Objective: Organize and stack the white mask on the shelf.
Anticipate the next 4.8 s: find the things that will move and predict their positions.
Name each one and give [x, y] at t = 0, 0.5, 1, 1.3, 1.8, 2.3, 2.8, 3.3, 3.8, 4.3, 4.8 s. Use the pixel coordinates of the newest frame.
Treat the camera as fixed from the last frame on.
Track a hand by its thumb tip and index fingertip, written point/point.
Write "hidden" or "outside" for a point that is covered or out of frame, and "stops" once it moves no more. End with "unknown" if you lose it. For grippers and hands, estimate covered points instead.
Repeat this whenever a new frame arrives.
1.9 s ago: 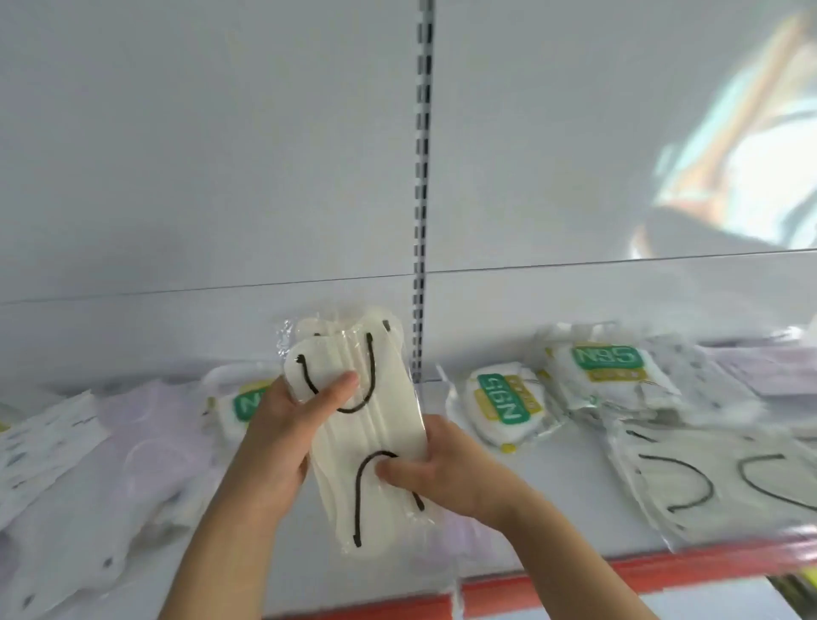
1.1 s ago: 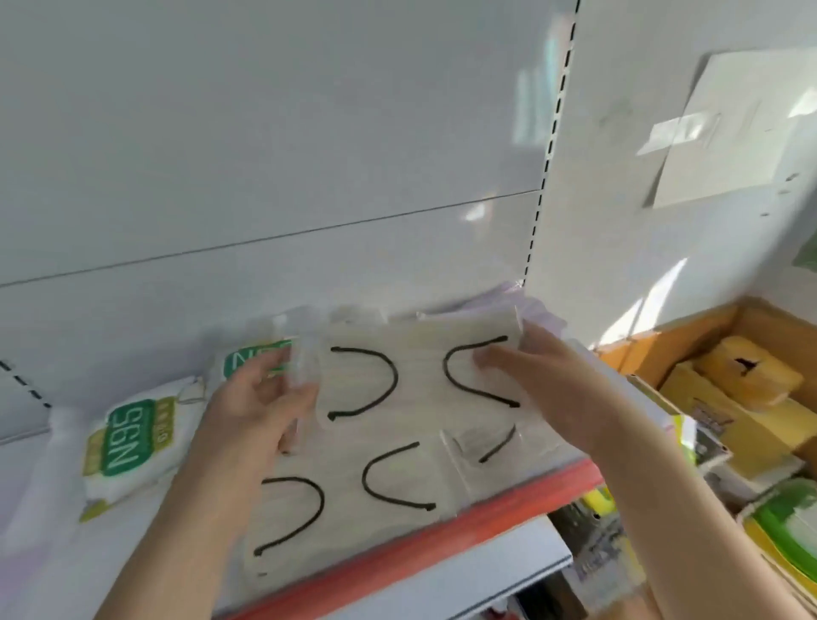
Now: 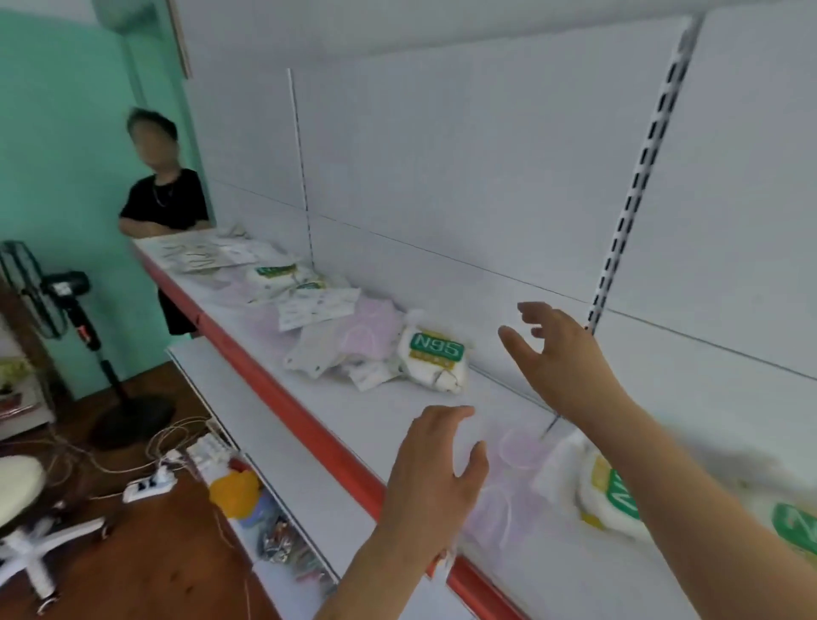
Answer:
stack of purple masks: [370, 327] [370, 327] [353, 296] [388, 383] [405, 400] [270, 347] [278, 353] [347, 389] [315, 386] [257, 371] [302, 376]
grey mask with black loops: hidden hidden hidden hidden hidden hidden [378, 302] [369, 319] [432, 350] stops
left hand: [484, 440]/[475, 404] [298, 364]/[298, 344] [331, 300]/[344, 307] [386, 347]/[393, 347] [389, 332]/[414, 352] [244, 313]/[252, 306] [260, 309]/[269, 310] [344, 335]/[351, 331] [314, 343]/[315, 332] [254, 333]/[249, 325] [295, 337]/[298, 334]
right hand: [500, 331]/[515, 307] [327, 333]/[371, 303] [338, 302]/[350, 300] [477, 431]/[521, 431] [423, 350]/[421, 343] [308, 348]/[354, 309] [376, 296]/[374, 308] [393, 296]/[372, 307] [432, 353]/[444, 343] [348, 327]/[351, 340] [477, 351]/[470, 352]

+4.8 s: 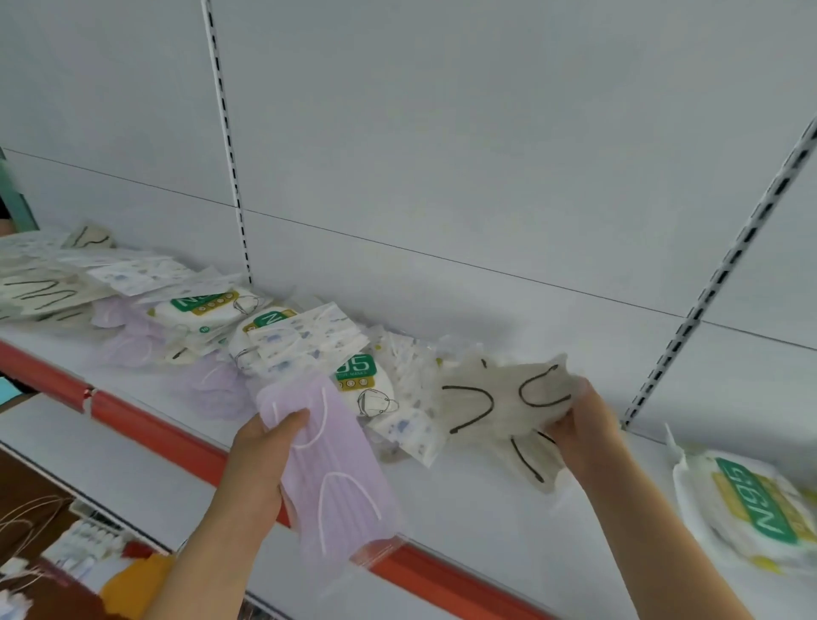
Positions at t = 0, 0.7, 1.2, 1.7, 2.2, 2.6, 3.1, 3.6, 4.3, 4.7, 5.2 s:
stack of purple masks: [329, 467] [176, 513] [230, 462] [145, 491] [157, 424] [305, 365] [477, 371] outside outside outside outside
grey mask with black loops: [504, 399] [505, 448] stops
left hand: [309, 413]/[309, 406] [135, 459]/[132, 452] [153, 409]/[168, 402] [94, 455]/[87, 451] [62, 381]/[128, 372] [310, 365]/[303, 341] [484, 432]/[482, 406] outside outside outside outside
right hand: [557, 384]/[533, 382] [307, 438]/[296, 426] [232, 338]/[237, 369] [212, 399]/[227, 377] [195, 398]/[183, 397] [321, 368]/[367, 282] [476, 356]/[472, 335] outside outside outside outside

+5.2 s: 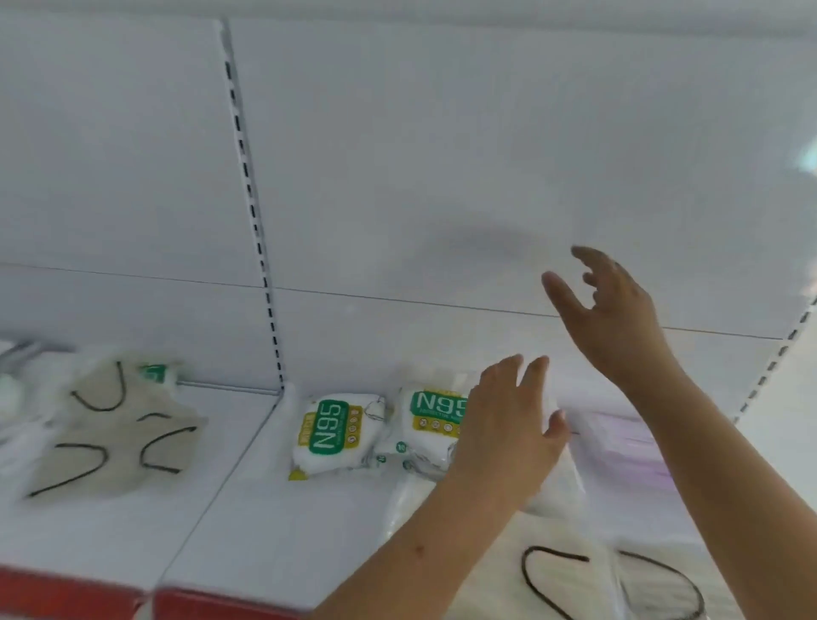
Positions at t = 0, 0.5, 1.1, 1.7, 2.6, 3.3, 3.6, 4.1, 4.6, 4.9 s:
left hand: [560, 402]/[544, 345] [24, 433]/[29, 394] outside outside outside outside outside outside outside outside
right hand: [547, 274]/[575, 249] outside/[17, 264] outside outside outside outside outside outside outside outside

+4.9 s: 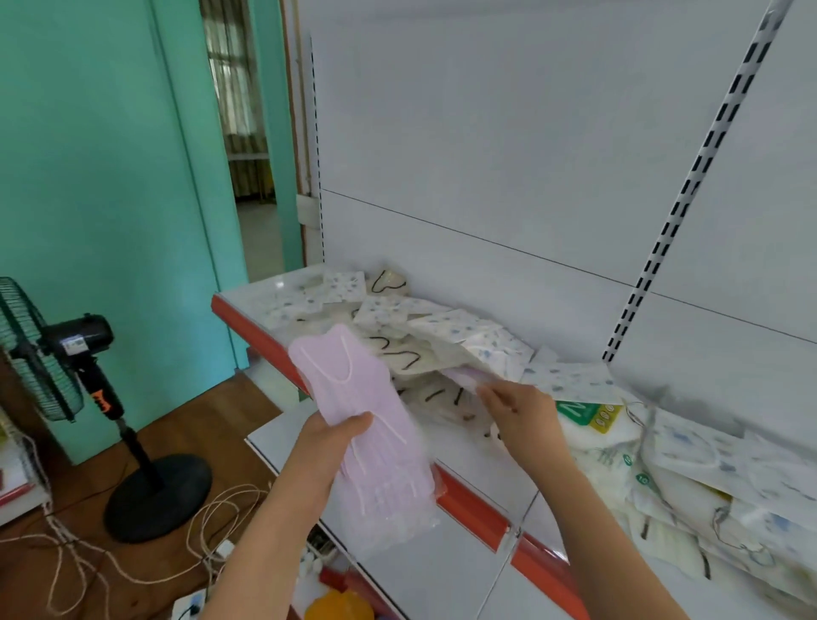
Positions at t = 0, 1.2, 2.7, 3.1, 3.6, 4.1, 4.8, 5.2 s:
stack of purple masks: [364, 428] [414, 437] [672, 451] [769, 506] outside hidden hidden hidden
left hand: [375, 416]/[372, 402] [414, 413]/[397, 408] [647, 474]/[651, 441] [752, 560]/[751, 513] outside unknown
right hand: [490, 384]/[488, 407] [545, 401]/[541, 406] [732, 445]/[757, 388] [787, 484]/[784, 434] outside unknown

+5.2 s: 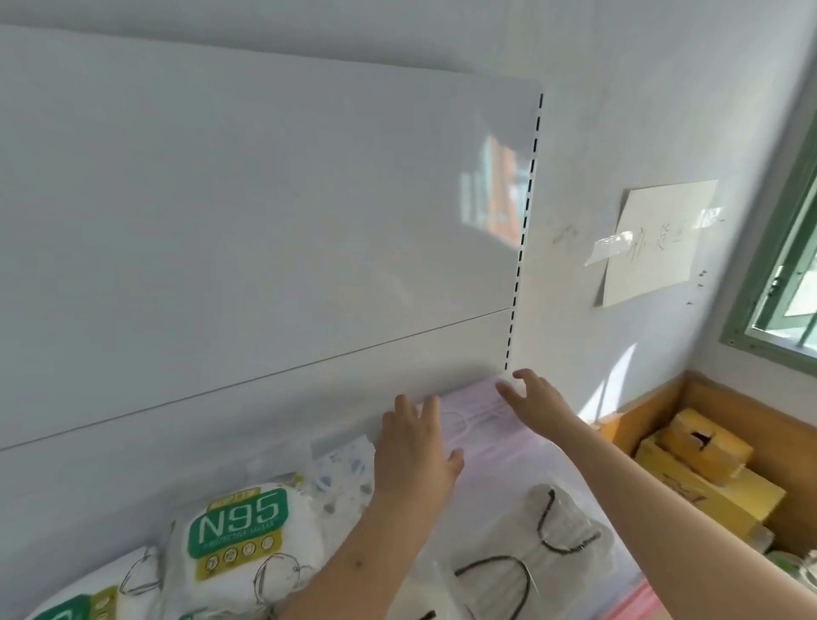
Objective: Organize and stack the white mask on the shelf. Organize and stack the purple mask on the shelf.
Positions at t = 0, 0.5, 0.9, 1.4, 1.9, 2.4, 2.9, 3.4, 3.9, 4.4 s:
stack of purple masks: [479, 422] [427, 450] hidden hidden hidden hidden hidden hidden hidden hidden
left hand: [466, 450]/[434, 403] [401, 438]/[377, 391] outside unknown
right hand: [499, 385]/[518, 379] [399, 313]/[393, 310] unknown

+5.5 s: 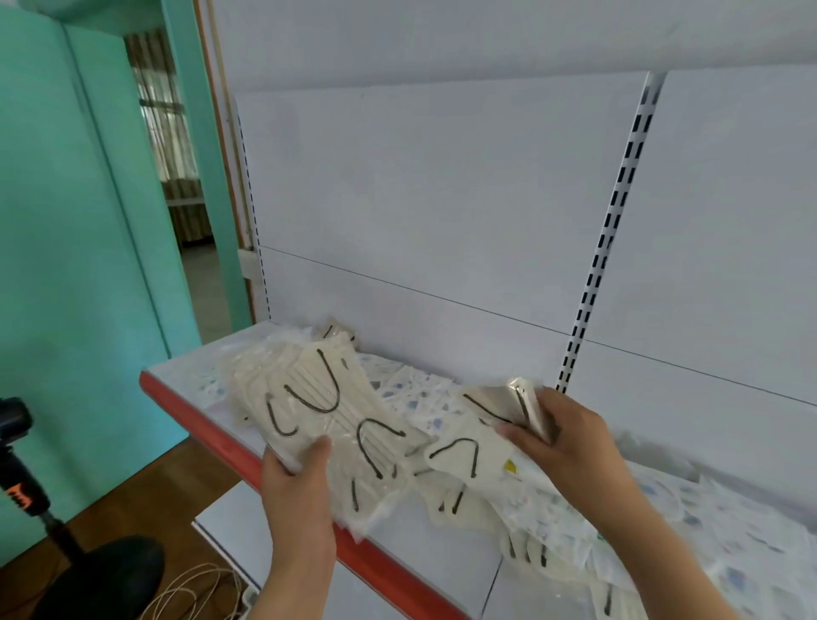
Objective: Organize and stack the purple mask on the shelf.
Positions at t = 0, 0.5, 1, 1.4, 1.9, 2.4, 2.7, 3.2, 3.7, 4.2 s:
stack of grey masks with black loops: [325, 422] [449, 409] [519, 486] [534, 512] [512, 508] [296, 459] [251, 489] [244, 512] [304, 480] [654, 549]
left hand: [331, 431]/[305, 414] [443, 424]/[441, 413] [517, 522]/[525, 479] [550, 562]/[547, 497] [509, 530]/[503, 493] [322, 462]/[298, 448] [272, 487]/[252, 474] [262, 500]/[252, 493] [319, 471]/[330, 465] outside/[659, 569]
right hand: [496, 425]/[533, 432] [475, 401]/[494, 388] [513, 498]/[506, 458] [512, 504]/[516, 476] [560, 443]/[532, 431] [391, 494]/[395, 454] [334, 452]/[356, 411] [393, 408]/[397, 431] [340, 513]/[334, 497] outside

